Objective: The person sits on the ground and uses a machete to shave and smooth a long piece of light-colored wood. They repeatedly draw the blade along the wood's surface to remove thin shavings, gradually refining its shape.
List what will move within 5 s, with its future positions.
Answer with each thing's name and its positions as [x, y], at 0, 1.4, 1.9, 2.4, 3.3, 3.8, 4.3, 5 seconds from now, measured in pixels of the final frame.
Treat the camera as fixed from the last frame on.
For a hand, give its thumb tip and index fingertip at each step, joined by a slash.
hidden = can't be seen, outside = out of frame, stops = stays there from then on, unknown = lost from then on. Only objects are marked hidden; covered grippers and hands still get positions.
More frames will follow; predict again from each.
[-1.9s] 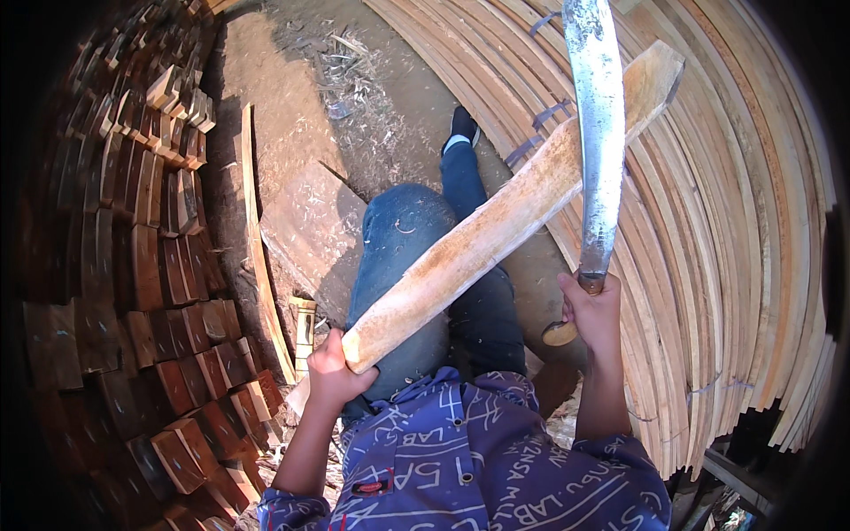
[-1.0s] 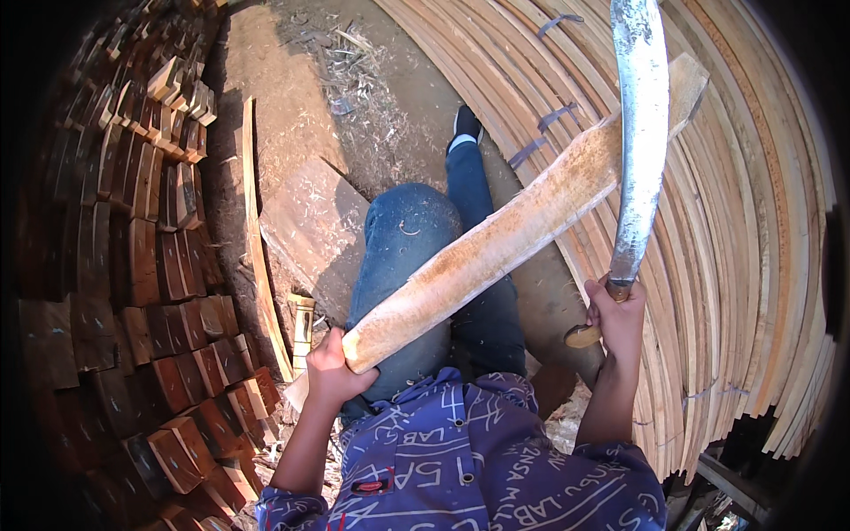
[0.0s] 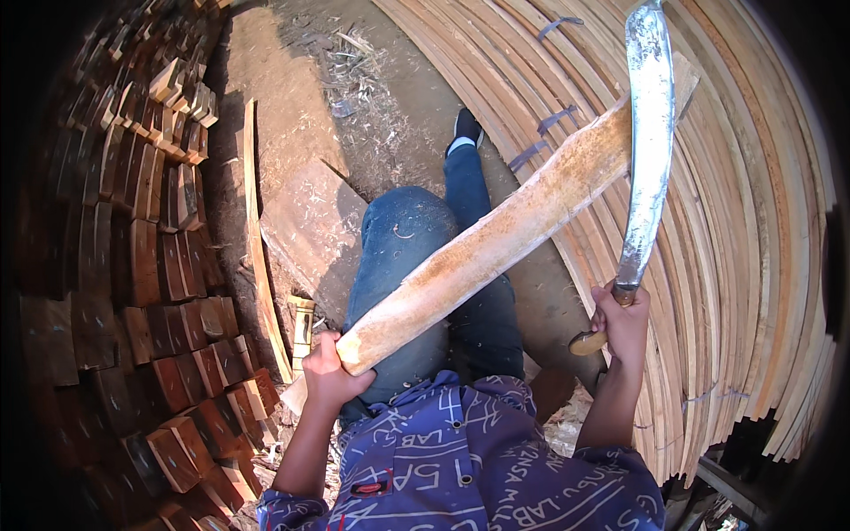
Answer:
machete with wooden handle: [649, 173] [599, 171] [600, 174] [596, 180] [493, 228] [577, 181] [580, 190] [639, 176]
right hand: [593, 289]/[601, 302] [581, 289]/[590, 300] [575, 293]/[584, 303] [575, 299]/[584, 307] [546, 325]/[555, 324] [568, 295]/[576, 306] [564, 304]/[572, 314] [583, 294]/[589, 305]

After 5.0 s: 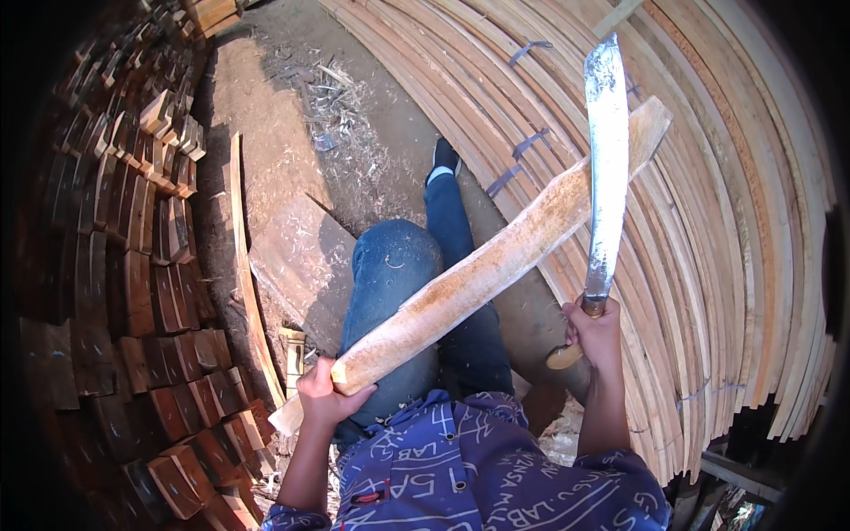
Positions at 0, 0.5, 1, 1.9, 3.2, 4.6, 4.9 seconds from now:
long light-colored wood piece: [495, 263] [497, 260] [497, 263] [495, 262] [498, 265] [475, 270] [486, 258]
machete with wooden handle: [608, 191] [598, 195] [605, 199] [598, 202] [460, 267] [489, 234] [558, 203]
right hand: [562, 309]/[569, 318] [552, 317]/[560, 324] [555, 315]/[565, 323] [552, 321]/[559, 329] [516, 358]/[521, 350] [507, 341]/[513, 333] [523, 334]/[532, 337]

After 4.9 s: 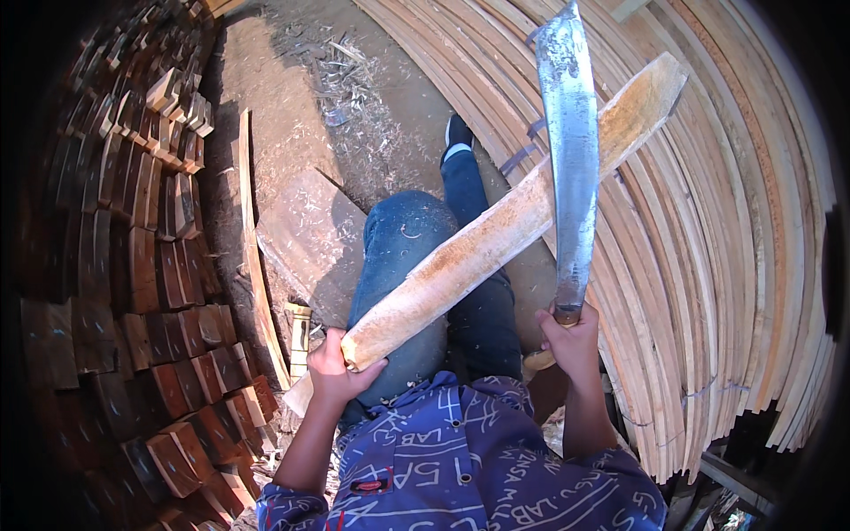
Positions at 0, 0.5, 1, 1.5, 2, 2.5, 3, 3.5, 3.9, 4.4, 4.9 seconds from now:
long light-colored wood piece: [498, 235] [491, 230] [491, 229] [490, 227] [485, 232] [501, 221] [501, 225] [510, 215] [495, 231] [494, 231] [515, 212]
machete with wooden handle: [575, 182] [573, 183] [564, 184] [525, 193] [504, 206] [469, 223] [466, 224] [477, 215] [534, 190] [522, 192] [488, 213]
right hand: [533, 316]/[543, 320] [533, 315]/[540, 313] [526, 317]/[533, 314] [522, 325]/[530, 326] [521, 330]/[525, 323] [517, 329]/[522, 313] [509, 333]/[515, 320] [513, 329]/[519, 320] [526, 319]/[532, 313] [526, 316]/[533, 311] [527, 326]/[531, 313]

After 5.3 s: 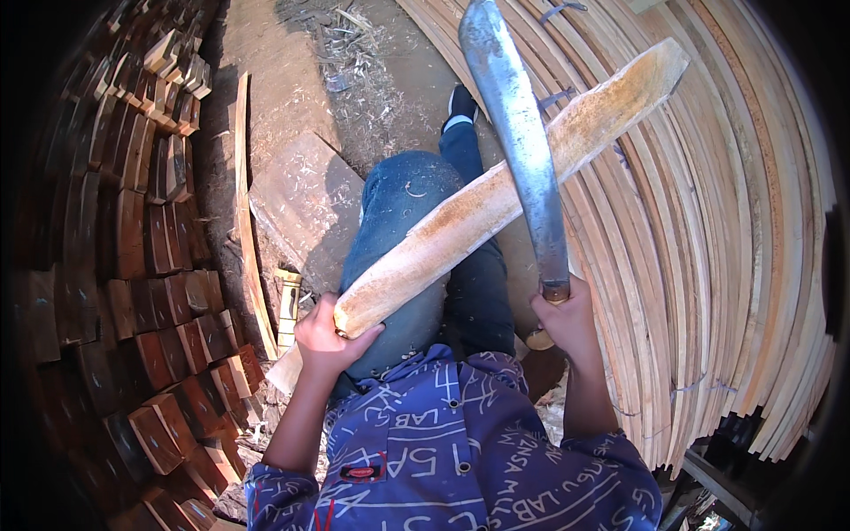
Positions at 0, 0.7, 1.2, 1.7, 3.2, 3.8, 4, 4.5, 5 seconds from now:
long light-colored wood piece: [494, 199] [519, 184] [484, 206] [495, 197] [499, 201] [519, 181] [481, 205] [486, 197] [494, 195]
machete with wooden handle: [530, 159] [482, 191] [499, 169] [437, 212] [562, 154] [487, 186] [503, 177] [520, 168] [543, 160]
right hand: [530, 300]/[532, 290] [524, 311]/[527, 300] [527, 309]/[529, 297] [505, 321]/[510, 306] [536, 300]/[538, 286] [530, 313]/[533, 298] [534, 313]/[538, 295] stops

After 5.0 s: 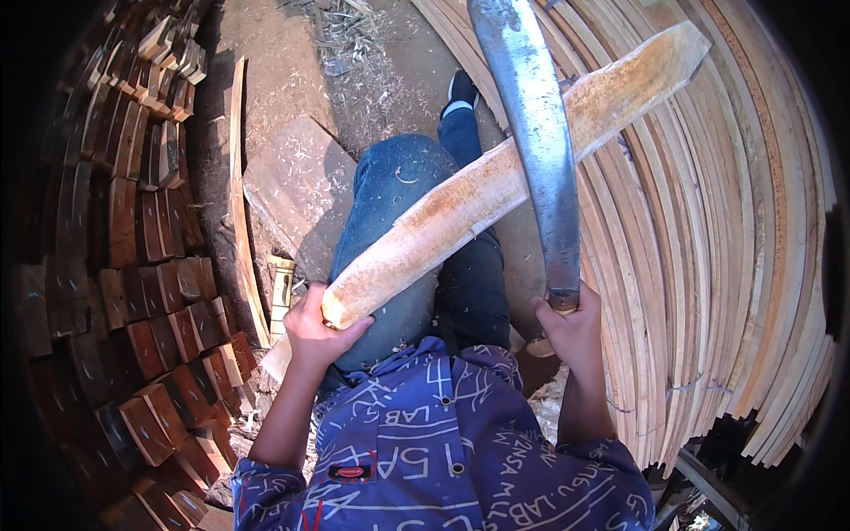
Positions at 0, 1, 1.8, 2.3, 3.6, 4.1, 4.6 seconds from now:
long light-colored wood piece: [494, 182] [496, 186] [498, 189] [507, 180] [464, 179] [447, 136] [498, 126]
machete with wooden handle: [547, 147] [570, 153] [387, 257] [464, 185] [501, 124] [487, 109] [469, 133]
left hand: [369, 319]/[333, 296] [369, 319]/[334, 296] [369, 320]/[334, 297] [368, 319]/[331, 294] [347, 309]/[311, 284] [362, 283]/[321, 255] [364, 268]/[325, 237]
right hand: [533, 303]/[538, 287] [527, 308]/[533, 294] [493, 345]/[491, 324] [497, 320]/[502, 302] [494, 292]/[498, 272] [513, 261]/[518, 238] [515, 265]/[517, 248]

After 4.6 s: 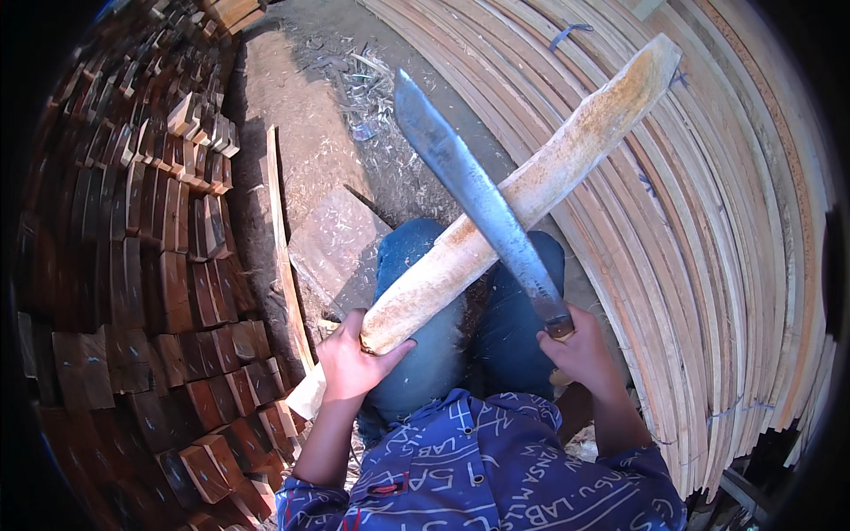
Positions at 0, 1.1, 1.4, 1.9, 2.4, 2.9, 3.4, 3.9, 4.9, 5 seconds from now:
long light-colored wood piece: [515, 202] [486, 225] [458, 247] [452, 259] [442, 274] [455, 257] [473, 211] [496, 231] [508, 231] [510, 236]
machete with wooden handle: [489, 212] [499, 203] [517, 220] [507, 217] [491, 226] [492, 229] [412, 259] [409, 316] [438, 271] [453, 261]
left hand: [406, 346]/[369, 321] [395, 365]/[350, 315] [380, 374]/[354, 325] [381, 358]/[360, 333] [368, 341]/[325, 322] [413, 344]/[362, 318] [390, 379]/[372, 356] stops
right hand: [539, 334]/[542, 317] [517, 326]/[529, 319] [527, 339]/[538, 333] [518, 341]/[530, 334] [511, 346]/[523, 339] [513, 350]/[522, 343] [520, 335]/[528, 318] [521, 320]/[526, 310] [524, 351]/[534, 345] [526, 352]/[535, 347]

